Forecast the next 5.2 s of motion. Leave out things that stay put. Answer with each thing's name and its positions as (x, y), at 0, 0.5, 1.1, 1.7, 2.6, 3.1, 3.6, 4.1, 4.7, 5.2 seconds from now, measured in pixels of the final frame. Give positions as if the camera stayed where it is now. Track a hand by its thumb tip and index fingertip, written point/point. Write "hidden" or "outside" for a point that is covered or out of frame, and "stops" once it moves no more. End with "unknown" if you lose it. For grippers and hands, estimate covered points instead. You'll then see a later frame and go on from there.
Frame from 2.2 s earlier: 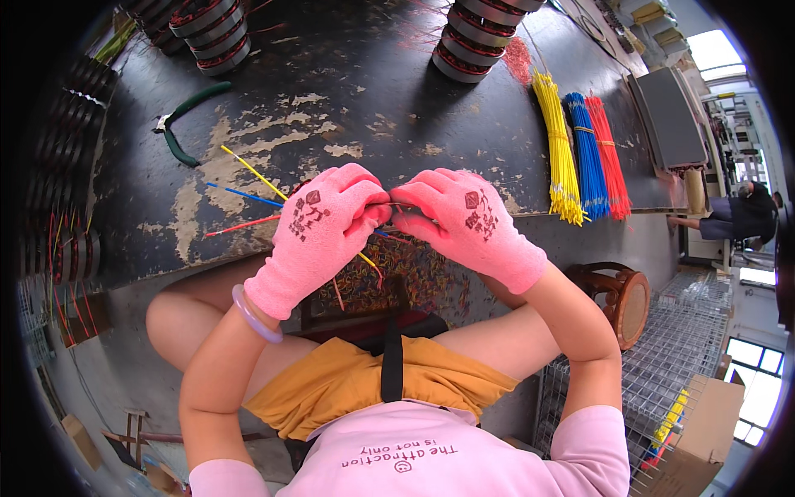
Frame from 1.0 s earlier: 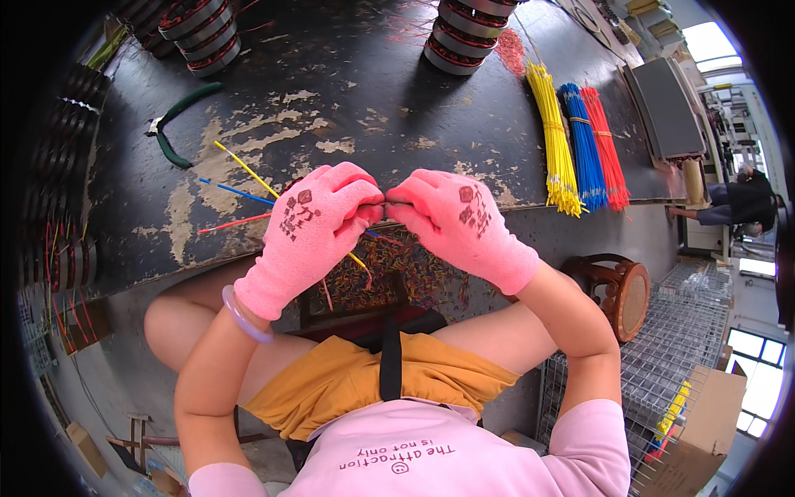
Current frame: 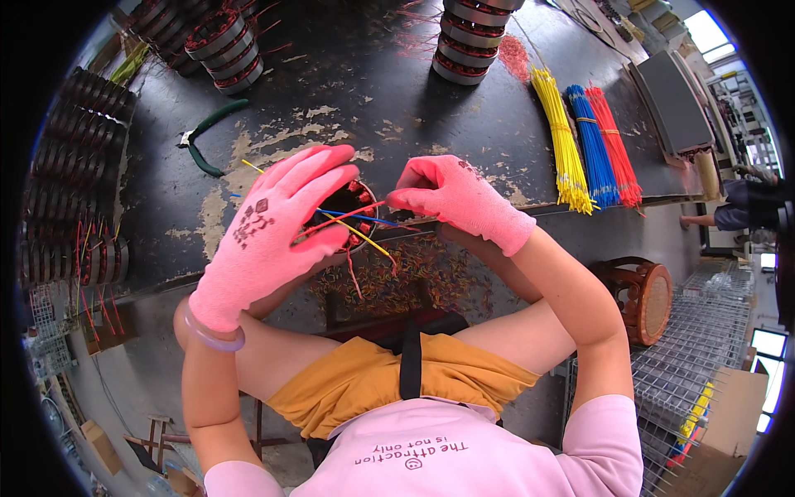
motor stator with red windings and colored leads: (338, 216) (346, 212) (372, 214) (302, 184) (304, 184) (303, 185) (303, 182) (302, 183) (293, 184) (290, 184)
green-handled wire cutters: (197, 138) (197, 138) (201, 140) (434, 177) (407, 177) (393, 183) (409, 174) (384, 176) (405, 177) (380, 182)
left hand: (333, 228)/(357, 173) (349, 258)/(348, 177) (376, 251)/(357, 174) (307, 221)/(307, 150) (306, 221)/(296, 147) (305, 223)/(302, 144) (317, 216)/(289, 145) (317, 219)/(285, 145) (321, 204)/(271, 167) (318, 205)/(268, 167)
right hand: (389, 198)/(404, 202) (326, 142)/(345, 122) (218, 156)/(244, 118) (447, 200)/(428, 211) (416, 184)/(404, 213) (403, 188)/(401, 219) (420, 175)/(403, 208) (402, 173)/(377, 222) (418, 173)/(399, 213) (389, 180)/(388, 222)

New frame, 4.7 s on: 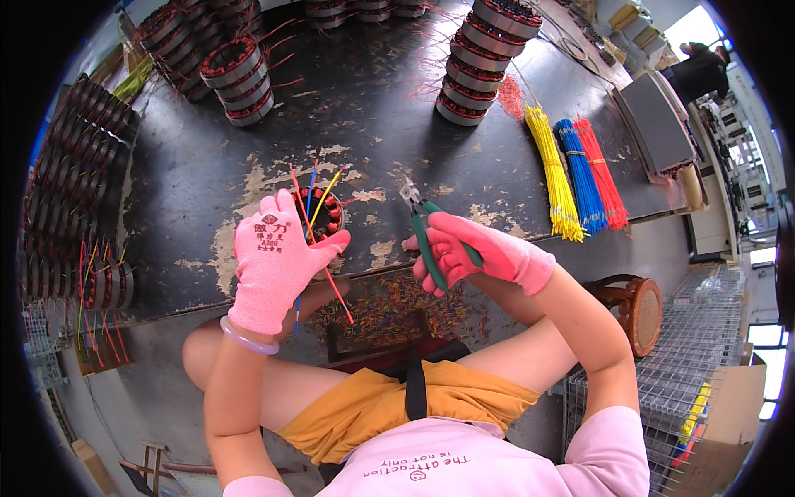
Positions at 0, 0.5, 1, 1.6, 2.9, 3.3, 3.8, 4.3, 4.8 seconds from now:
motor stator with red windings and colored leads: (309, 219) (306, 219) (293, 225) (200, 267) (83, 279) (86, 280) (90, 282) (77, 293) (77, 293)
green-handled wire cutters: (425, 217) (403, 222) (425, 211) (222, 161) stops
motor stator with red windings: (508, 14) (508, 14) (508, 14) (508, 14) (508, 14) (508, 14) (508, 14) (508, 14) (433, 99)
left hand: (338, 239)/(289, 201) (334, 240)/(286, 201) (309, 252)/(268, 199) (209, 296)/(180, 236) (92, 286)/(64, 257) (95, 290)/(70, 253) (95, 296)/(68, 266) (77, 273)/(47, 250) (285, 295)/(276, 241)
right hand: (433, 212)/(411, 248) (406, 218)/(401, 257) (425, 216)/(423, 231) (231, 180)/(246, 135) (376, 201)/(363, 161) (375, 201)/(362, 161) unknown

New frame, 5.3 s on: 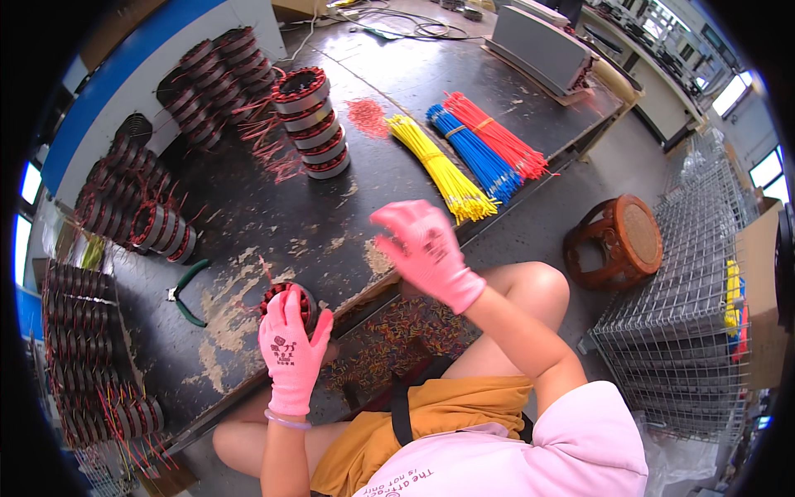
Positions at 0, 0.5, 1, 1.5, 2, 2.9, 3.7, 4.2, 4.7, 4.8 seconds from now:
motor stator with red windings: (289, 311) (291, 301) (291, 302) (282, 313) (271, 326) (271, 326) (271, 333) hidden hidden hidden
yellow lead wire: hidden hidden hidden (505, 200) (256, 338) (267, 324) (271, 335) stops
left hand: (315, 315)/(291, 288) (313, 325)/(305, 299) (325, 312)/(307, 284) (308, 333)/(298, 309) (277, 309)/(271, 292) (287, 290)/(282, 277) (308, 303)/(306, 289) (319, 300)/(313, 292) stops
right hand: (378, 246)/(383, 224) (476, 193)/(488, 195) (488, 197)/(494, 198) (551, 253)/(550, 255) (321, 297)/(315, 279) (301, 287)/(306, 292) (326, 288)/(318, 281) (320, 281)/(323, 280) (329, 290)/(331, 295) (331, 293)/(333, 296)

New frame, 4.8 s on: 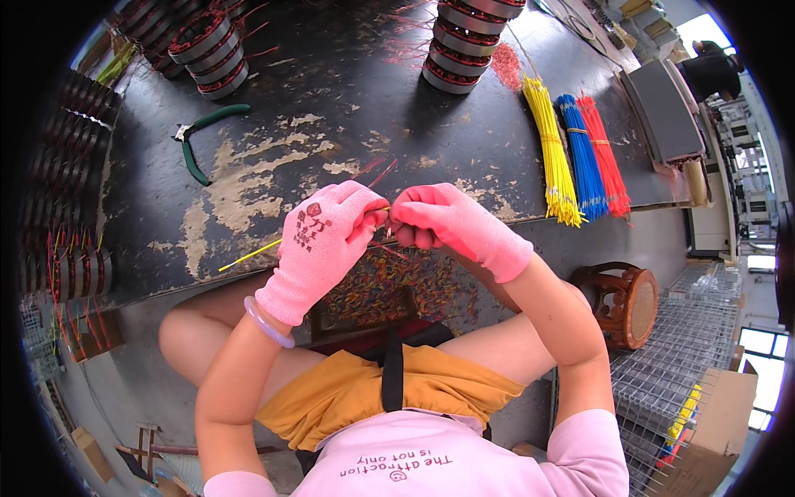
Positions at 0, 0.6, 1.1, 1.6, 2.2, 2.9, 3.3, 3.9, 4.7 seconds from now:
left hand: (370, 217)/(376, 206) (375, 218)/(378, 209) (371, 220)/(377, 209) (373, 224)/(380, 217) (373, 223)/(379, 212) (377, 225)/(381, 217) (377, 226)/(381, 218) (374, 229)/(379, 219) (344, 211)/(355, 175)
right hand: (397, 215)/(393, 219) (397, 208)/(406, 189) (396, 216)/(398, 206) (427, 240)/(442, 217) (405, 218)/(411, 203) (406, 214)/(394, 235) (399, 213)/(394, 231) (431, 217)/(439, 205) (586, 192)/(585, 207)

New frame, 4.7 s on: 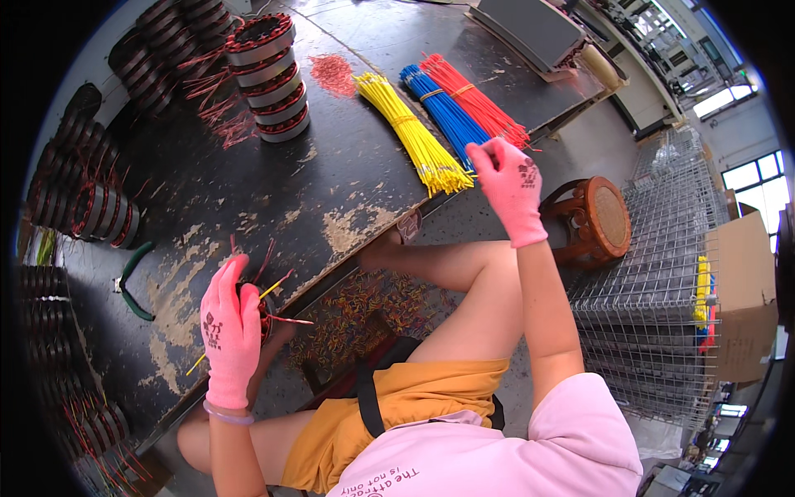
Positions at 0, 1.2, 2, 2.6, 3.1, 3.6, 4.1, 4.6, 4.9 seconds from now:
blue lead wire: hidden (455, 123) (486, 131) (214, 320) (227, 316) (225, 314) stops
left hand: (247, 294)/(241, 261) (247, 291)/(241, 260) (249, 291)/(241, 257) (234, 294)/(227, 272) (266, 286)/(259, 274) (272, 289)/(265, 277) (279, 288)/(273, 279) stops
right hand: (462, 149)/(473, 164) (486, 139)/(495, 141) (535, 175)/(538, 177) (269, 268)/(277, 267) (293, 277)/(290, 270) (282, 268)/(278, 261) (301, 280)/(278, 258) (307, 280)/(287, 262) (290, 273)/(295, 270)

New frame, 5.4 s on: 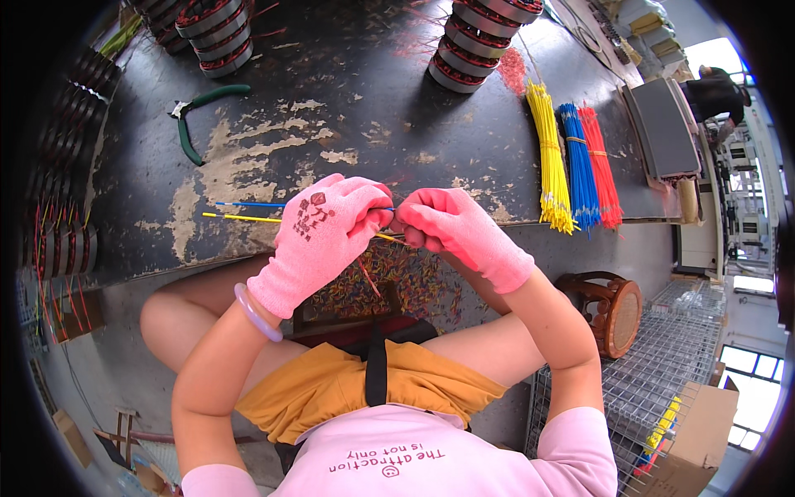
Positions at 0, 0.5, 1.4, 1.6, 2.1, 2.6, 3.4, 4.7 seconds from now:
left hand: (379, 214)/(380, 205) (378, 215)/(380, 207) (380, 217)/(380, 208) (379, 218)/(380, 210) (377, 218)/(380, 208) (379, 219)/(381, 210) (378, 215)/(382, 199) (323, 191)/(342, 168)
right hand: (406, 215)/(394, 220) (401, 205)/(407, 210) (398, 217)/(401, 214) (404, 214)/(406, 214) (412, 220)/(412, 208) (416, 207)/(414, 212) (410, 223)/(395, 205) (601, 195)/(608, 194)

